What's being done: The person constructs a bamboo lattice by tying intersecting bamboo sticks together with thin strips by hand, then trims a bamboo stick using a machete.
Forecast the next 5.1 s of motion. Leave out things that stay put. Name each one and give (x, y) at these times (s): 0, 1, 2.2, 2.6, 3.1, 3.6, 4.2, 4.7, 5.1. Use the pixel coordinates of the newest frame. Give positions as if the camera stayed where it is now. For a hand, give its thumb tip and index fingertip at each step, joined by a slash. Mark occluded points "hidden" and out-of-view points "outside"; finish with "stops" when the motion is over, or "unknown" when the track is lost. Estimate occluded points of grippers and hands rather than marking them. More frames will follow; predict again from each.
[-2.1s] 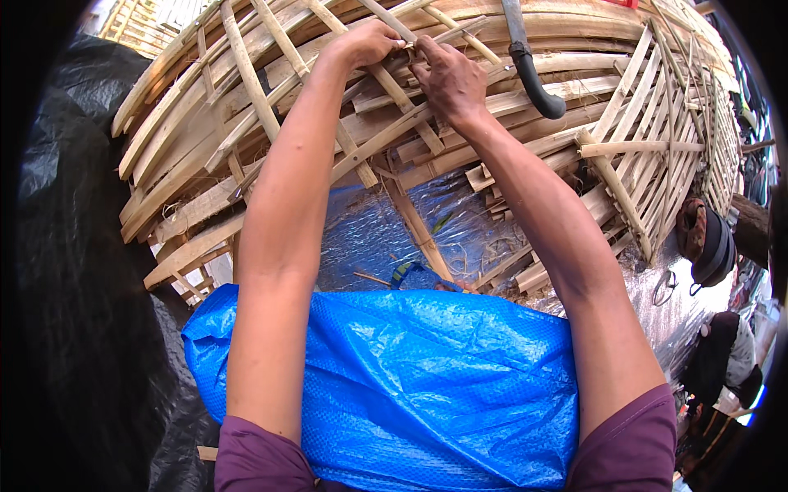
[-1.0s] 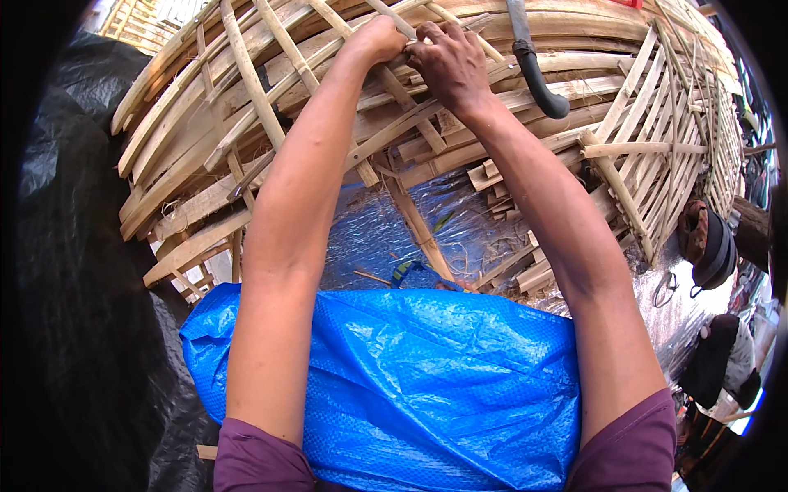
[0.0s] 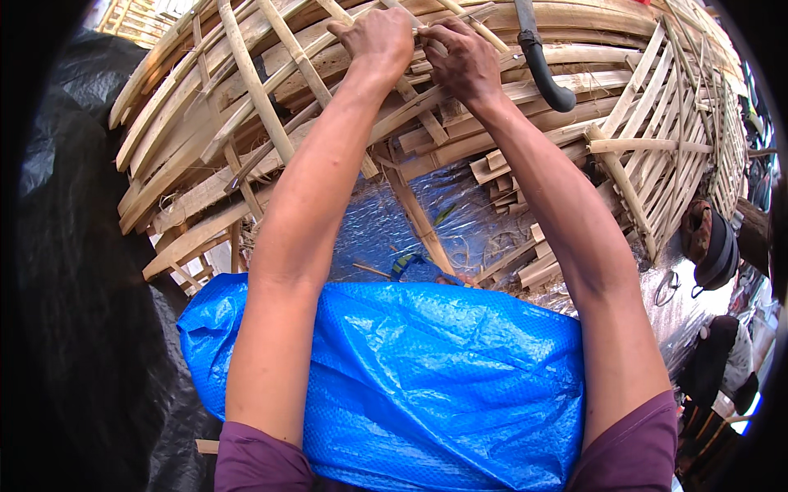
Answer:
left hand: (399, 33)/(390, 29) (392, 26)/(384, 25) (397, 23)/(387, 22) (391, 26)/(392, 25) (411, 32)/(414, 31) (396, 27)/(389, 25) (398, 23)/(390, 22) (397, 24)/(388, 16) (403, 28)/(398, 13)

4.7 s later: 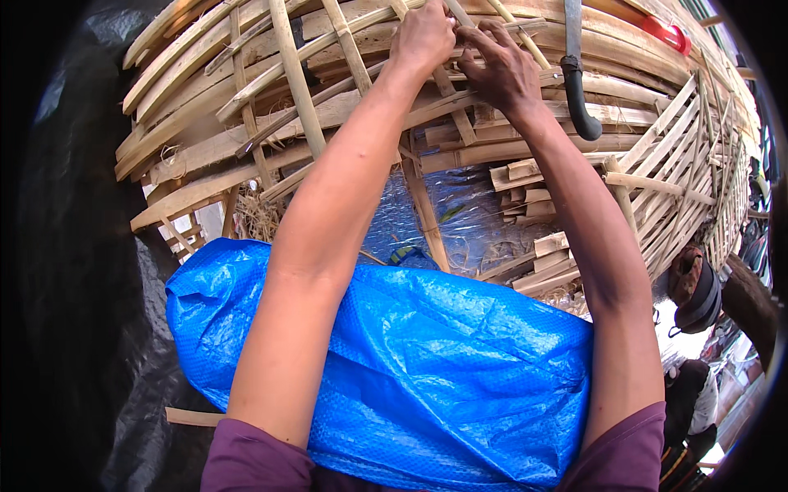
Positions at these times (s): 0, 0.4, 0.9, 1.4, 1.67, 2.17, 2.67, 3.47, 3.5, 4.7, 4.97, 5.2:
thin bamboo tying strip: (459, 28) (458, 26) (471, 34) (466, 32) (459, 30) (466, 33) (471, 36) (467, 34) (468, 34) (471, 40) stops
left hand: (447, 19)/(439, 8) (450, 23)/(448, 8) (453, 15)/(431, 1) (445, 16)/(430, 2) (444, 17)/(437, 4) (458, 56)/(455, 25) (461, 44)/(447, 9) (460, 52)/(460, 18) (459, 51)/(460, 18) (458, 49)/(458, 21) (463, 55)/(461, 25) (453, 58)/(458, 21)
right hand: (467, 54)/(458, 30) (471, 51)/(464, 25) (472, 50)/(474, 23) (467, 53)/(463, 32) (459, 52)/(455, 32) (469, 56)/(460, 34) (474, 50)/(486, 17) (463, 54)/(476, 6) (463, 53)/(476, 5) (468, 49)/outside (497, 44)/(523, 25) (477, 51)/(507, 26)

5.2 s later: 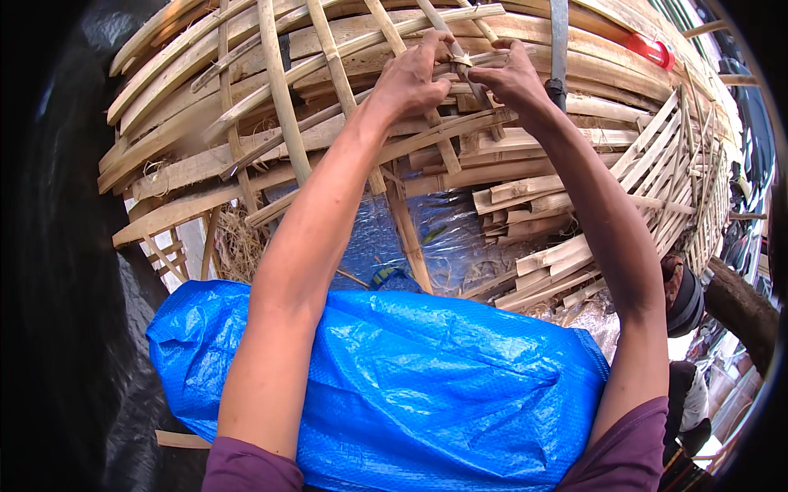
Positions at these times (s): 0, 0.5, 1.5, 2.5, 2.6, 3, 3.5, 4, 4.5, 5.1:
bamboo lattice panel: (332, 54) (332, 55) (332, 55) (332, 55) (330, 55) (329, 53) (316, 58) (227, 51) (289, 19) (259, 31)
thin bamboo tying strip: (461, 60) (461, 62) (460, 62) (460, 62) (457, 61) (456, 60) (447, 51) (432, 43) (417, 66) (433, 80)
left hand: (440, 80)/(446, 42) (436, 81)/(446, 44) (449, 76)/(447, 35) (445, 83)/(452, 39) (444, 88)/(452, 41) (434, 89)/(445, 36) (230, 51)/(253, 13) (207, 146)/(218, 114) (250, 151)/(250, 118) (190, 133)/(155, 93)
right hand: (464, 74)/(495, 47) (459, 81)/(486, 44) (462, 79)/(487, 48) (453, 77)/(481, 52) (453, 77)/(481, 54) (446, 76)/(459, 60) (429, 72)/(449, 52) (418, 61)/(429, 48) (397, 88)/(401, 73) (399, 98)/(413, 83)

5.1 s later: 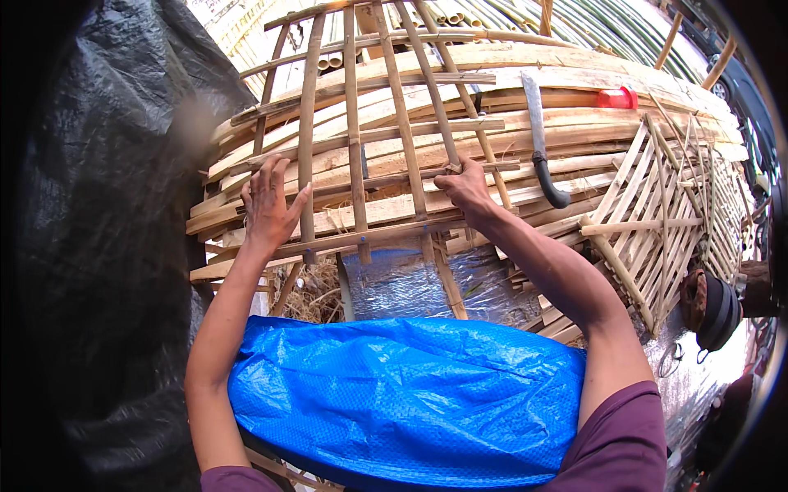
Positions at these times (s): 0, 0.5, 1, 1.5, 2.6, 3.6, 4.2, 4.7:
bamboo lattice panel: (353, 135) (360, 138) (361, 152) (371, 152) (365, 163) (365, 164) stops
left hand: (305, 189)/(286, 158) (314, 187)/(278, 158) (316, 195)/(294, 160) (326, 195)/(312, 158) (317, 199)/(304, 163) (313, 198)/(303, 162) (313, 198)/(306, 163) (319, 201)/(313, 168)
right hand: (436, 181)/(443, 171) (437, 170)/(444, 178) (438, 181)/(440, 191) (452, 180)/(453, 191) (446, 194)/(448, 203) (440, 196)/(443, 203) (443, 197)/(446, 204) (445, 195)/(450, 207)

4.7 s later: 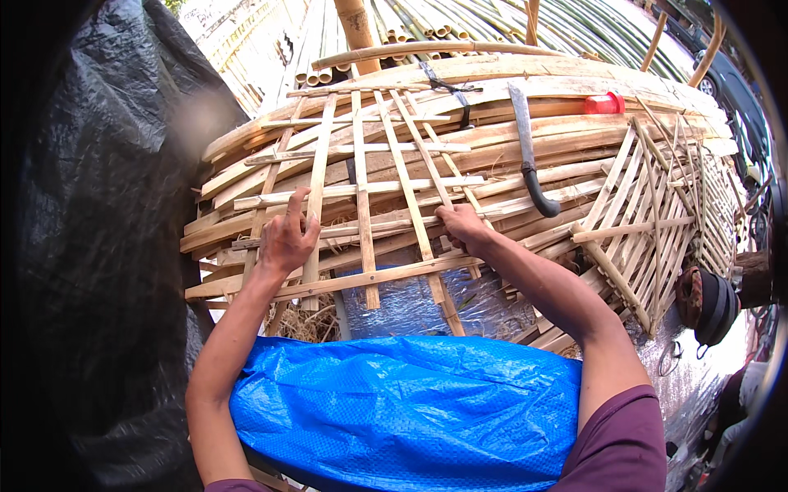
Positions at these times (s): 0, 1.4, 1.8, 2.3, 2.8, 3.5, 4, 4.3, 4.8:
right hand: (436, 210)/(441, 221) (437, 212)/(440, 219) (436, 213)/(440, 221) (439, 214)/(441, 223) (434, 211)/(441, 218) (435, 213)/(437, 220) (442, 211)/(440, 220) (448, 198)/(451, 213) (445, 217)/(452, 214)

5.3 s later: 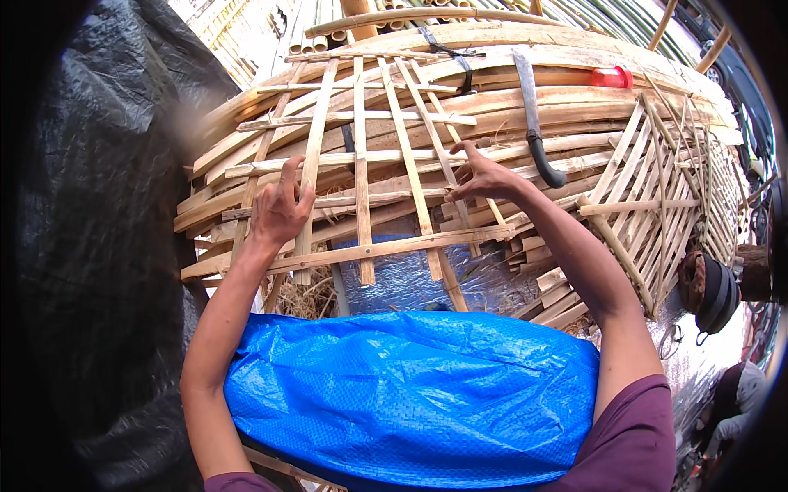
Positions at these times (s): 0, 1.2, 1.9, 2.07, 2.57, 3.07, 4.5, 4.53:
right hand: (448, 200)/(453, 164) (452, 201)/(448, 170) (451, 199)/(447, 172) (451, 201)/(443, 176) (448, 200)/(449, 189) (450, 200)/(452, 191) (447, 202)/(451, 201) (447, 202)/(451, 202)

